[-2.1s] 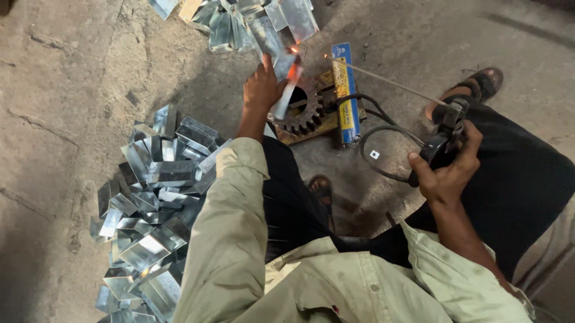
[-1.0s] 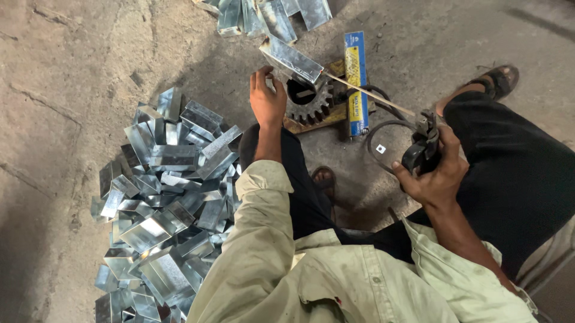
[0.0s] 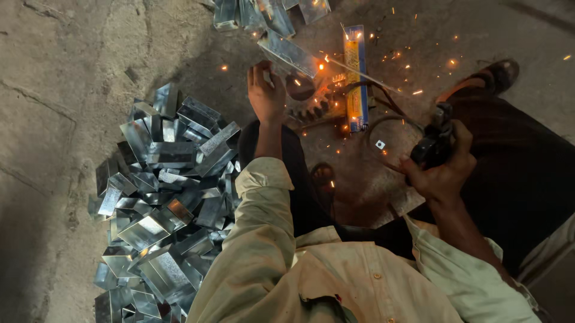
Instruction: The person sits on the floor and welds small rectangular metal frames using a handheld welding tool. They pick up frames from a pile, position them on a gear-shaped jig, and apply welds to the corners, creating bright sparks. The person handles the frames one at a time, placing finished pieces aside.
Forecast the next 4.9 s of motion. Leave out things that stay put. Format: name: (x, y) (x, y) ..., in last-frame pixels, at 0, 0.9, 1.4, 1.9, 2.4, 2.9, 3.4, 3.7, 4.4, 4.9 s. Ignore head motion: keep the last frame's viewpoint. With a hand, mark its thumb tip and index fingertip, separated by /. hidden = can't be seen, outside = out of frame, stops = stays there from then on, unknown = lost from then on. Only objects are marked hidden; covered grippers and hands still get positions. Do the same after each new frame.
black electrode holder with welding rod: (433, 142) (501, 129) (497, 154) (510, 155) (504, 152) (521, 143) (500, 141) (484, 133) (427, 139) (421, 136)
rectangular galvanized metal frame: hidden hidden (274, 214) (274, 214) (275, 208) (281, 216) (205, 145) (275, 74) (287, 68) (289, 65)
left hand: (271, 73)/(269, 63) (228, 30)/(210, 12) (228, 206)/(236, 198) (281, 205)/(262, 197) (267, 197)/(252, 201) (265, 218)/(262, 211) (205, 148)/(194, 140) (283, 73)/(291, 52) (292, 90)/(288, 68) (295, 96)/(290, 69)
right hand: (403, 153)/(449, 124) (470, 138)/(511, 121) (526, 132)/(515, 136) (539, 132)/(526, 140) (539, 133)/(524, 141) (555, 126)/(522, 129) (496, 138)/(499, 124) (448, 141)/(503, 116) (399, 150)/(444, 117) (393, 145)/(436, 111)

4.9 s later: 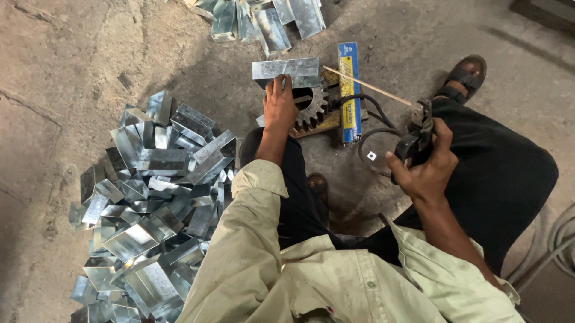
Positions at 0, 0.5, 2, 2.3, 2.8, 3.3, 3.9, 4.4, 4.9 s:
black electrode holder with welding rod: (416, 142) (423, 138) (421, 141) (418, 142) (417, 139) (419, 139) (441, 136) (446, 134) (448, 136)
left hand: (290, 103)/(287, 76) (287, 94)/(280, 72) (281, 96)/(278, 74) (282, 98)/(278, 77) (289, 90)/(276, 73) (285, 91)/(274, 70) (286, 87)/(278, 51) (274, 80)/(261, 75) (299, 99)/(301, 91)
right hand: (390, 150)/(430, 118) (394, 150)/(439, 120) (394, 153)/(437, 121) (391, 151)/(434, 122) (392, 155)/(425, 126) (397, 153)/(432, 124) (410, 143)/(458, 120) (416, 142)/(460, 119) (416, 147)/(460, 127)

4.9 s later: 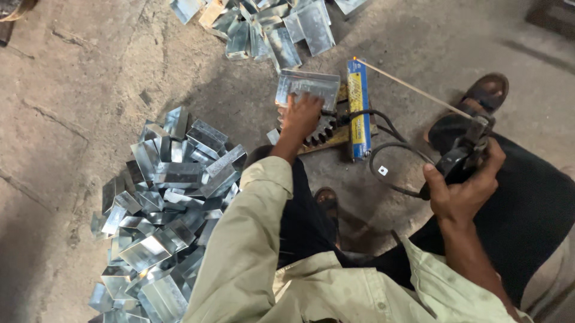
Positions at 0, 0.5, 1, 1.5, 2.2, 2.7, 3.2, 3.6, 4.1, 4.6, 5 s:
black electrode holder with welding rod: (464, 155) (447, 157) (435, 162) (437, 156) (438, 158) (440, 157) (468, 154) (463, 155) (467, 154) (465, 154) (458, 159)
rectangular galvanized metal frame: (307, 91) (302, 94) (307, 92) (309, 88) (309, 88) (309, 88) (309, 88) (307, 89) (309, 98) (315, 106) (315, 93)
left hand: (314, 113)/(316, 105) (312, 92)/(317, 83) (307, 95)/(312, 81) (299, 114)/(302, 102) (294, 117)/(300, 103) (296, 115)/(302, 102) (296, 109)/(291, 93) (315, 104)/(310, 62) (314, 112)/(312, 102) (303, 91)/(306, 87) (316, 96)/(317, 88)
right hand: (429, 165)/(477, 145) (416, 165)/(465, 140) (409, 170)/(453, 140) (408, 171)/(446, 143) (411, 167)/(455, 137) (411, 170)/(454, 142) (431, 163)/(485, 139) (430, 162)/(481, 139) (433, 164)/(483, 139) (431, 164)/(481, 143) (426, 168)/(475, 144)

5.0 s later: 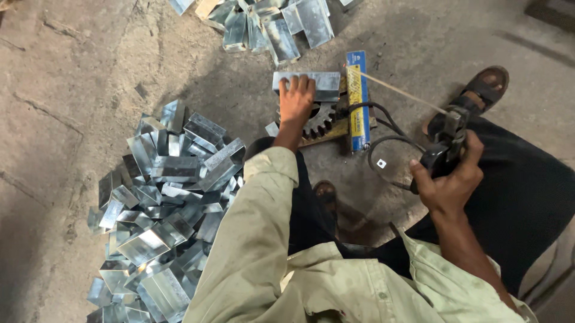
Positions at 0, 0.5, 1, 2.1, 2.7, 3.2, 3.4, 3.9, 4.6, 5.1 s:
black electrode holder with welding rod: (444, 148) (426, 157) (423, 152) (427, 151) (435, 151) (429, 152) (431, 148) (453, 149) (449, 153) (444, 159)
rectangular galvanized metal frame: (306, 86) (301, 88) (299, 85) (299, 85) (300, 83) (302, 82) (303, 81) (302, 85) (310, 107) (306, 107)
left hand: (307, 89)/(308, 81) (303, 109)/(302, 90) (303, 111)/(302, 89) (306, 110)/(303, 88) (309, 108)/(304, 88) (310, 111)/(305, 87) (313, 105)/(307, 85) (310, 106)/(301, 78) (295, 96)/(280, 86) (307, 126)/(311, 115)
right hand: (414, 158)/(461, 133) (401, 166)/(442, 135) (397, 164)/(436, 133) (399, 165)/(440, 135) (405, 163)/(451, 135) (401, 163)/(440, 133) (403, 165)/(438, 136) (419, 157)/(470, 133) (418, 163)/(465, 137) (415, 168)/(459, 142)

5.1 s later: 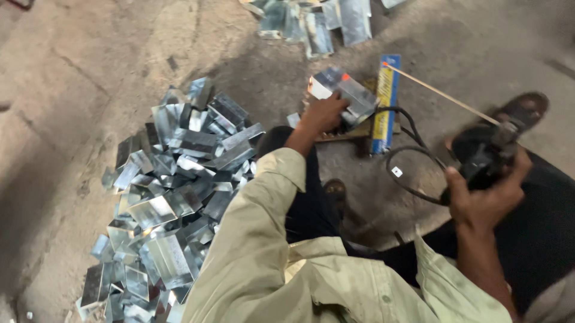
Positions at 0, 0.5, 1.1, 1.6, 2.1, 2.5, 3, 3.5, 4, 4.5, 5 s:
black electrode holder with welding rod: (485, 163) (477, 162) (474, 171) (473, 156) (462, 165) (456, 152) stops
rectangular galvanized metal frame: (341, 94) (330, 85) (331, 77) (331, 77) (331, 76) (327, 70) (331, 70) (333, 70) stops
left hand: (339, 114)/(344, 104) (341, 87)/(342, 74) (231, 174)/(242, 171) (258, 141)/(255, 133) (329, 86)/(335, 68) (334, 85)/(338, 59) (332, 92)/(329, 74) (332, 90)/(330, 79) (329, 88)/(327, 81) stops
right hand: (451, 168)/(505, 148) (446, 169)/(496, 150) (461, 167)/(469, 163) (439, 163)/(489, 143) (430, 162)/(486, 137) (425, 154)/(478, 130) (422, 159)/(472, 134) (422, 160)/(472, 134) (422, 158)/(473, 134) (424, 159)/(469, 137) (434, 157)/(465, 141)

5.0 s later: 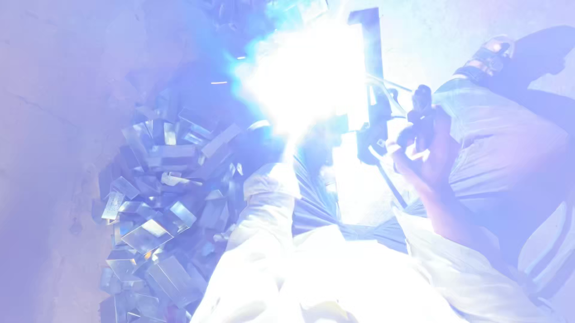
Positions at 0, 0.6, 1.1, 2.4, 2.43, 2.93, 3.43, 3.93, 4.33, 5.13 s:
black electrode holder with welding rod: (417, 127) (418, 131) (425, 128) (433, 125) (433, 124) (405, 115) (403, 118) (411, 137) (403, 142) (397, 146)
rectangular galvanized metal frame: (171, 280) (171, 280) (171, 280) (171, 280) (171, 280) (171, 280) (145, 301) (222, 114) (279, 82) (278, 85)
left hand: (286, 86)/(284, 77) (288, 90)/(285, 81) (288, 89)/(285, 79) (182, 38)/(142, 10) (182, 38)/(142, 10) (166, 227)/(147, 223) (173, 269)/(172, 268) (250, 114)/(227, 93) (296, 94)/(300, 66) (257, 95)/(246, 85)
right hand: (399, 136)/(423, 115) (389, 140)/(430, 110) (400, 141)/(433, 118) (407, 144)/(445, 115) (407, 145)/(445, 115) (378, 137)/(407, 106) (392, 116)/(396, 111) (381, 148)/(419, 120) (376, 149)/(416, 121) (371, 155)/(401, 124)

